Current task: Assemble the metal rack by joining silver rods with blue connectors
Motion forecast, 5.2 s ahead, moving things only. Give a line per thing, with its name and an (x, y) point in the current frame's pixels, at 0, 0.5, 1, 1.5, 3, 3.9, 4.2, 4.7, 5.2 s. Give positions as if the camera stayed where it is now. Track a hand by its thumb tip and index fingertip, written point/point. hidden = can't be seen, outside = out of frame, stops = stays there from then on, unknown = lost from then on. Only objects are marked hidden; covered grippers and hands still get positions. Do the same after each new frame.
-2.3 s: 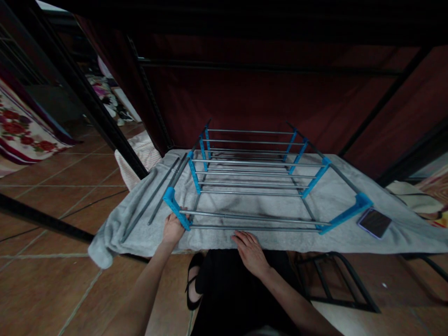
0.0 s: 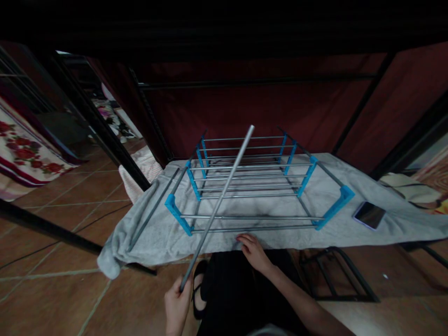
silver metal rod: (220, 201) (249, 245) (256, 246) (257, 240) (243, 224) (242, 216) (252, 214) (247, 216) (247, 224)
left hand: (191, 278)/(190, 288) (195, 286)/(198, 290) unknown
right hand: (244, 246)/(234, 241) (263, 238)/(258, 231) (292, 223)/(286, 224) (294, 219)/(290, 222) (336, 210)/(342, 196) (333, 213)/(339, 197) (324, 220)/(339, 205) (271, 219)/(263, 209) (270, 222)/(262, 216)

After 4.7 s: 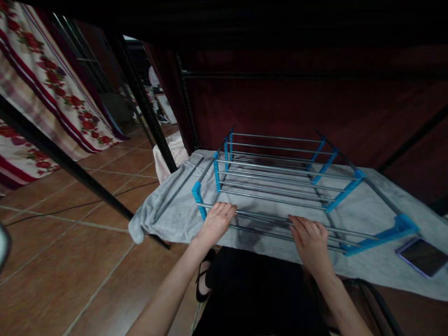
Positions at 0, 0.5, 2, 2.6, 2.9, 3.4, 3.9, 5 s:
silver metal rod: (267, 219) (267, 227) (265, 218) (267, 215) (269, 212) (273, 213) stops
left hand: (232, 215)/(238, 209) (228, 227)/(240, 218) unknown
right hand: (295, 230)/(287, 217) (292, 232)/(284, 223) (290, 224)/(284, 218) (294, 223)/(288, 215) (295, 223)/(288, 215) (290, 236)/(280, 225) (220, 214)/(214, 209) (201, 205)/(201, 203)

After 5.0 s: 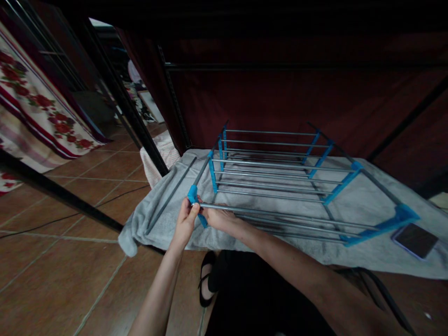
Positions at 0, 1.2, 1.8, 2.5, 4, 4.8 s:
right hand: (199, 210)/(199, 207) (205, 224)/(206, 223) (206, 223)/(209, 222) (207, 221)/(207, 221) (226, 222)/(226, 221) (251, 215)/(239, 205)

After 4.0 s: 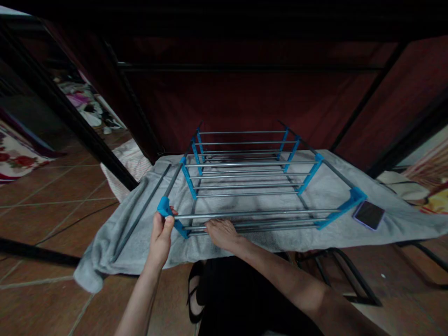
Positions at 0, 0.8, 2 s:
right hand: (206, 231)/(207, 230) (229, 220)/(216, 212) (230, 220)/(218, 213)

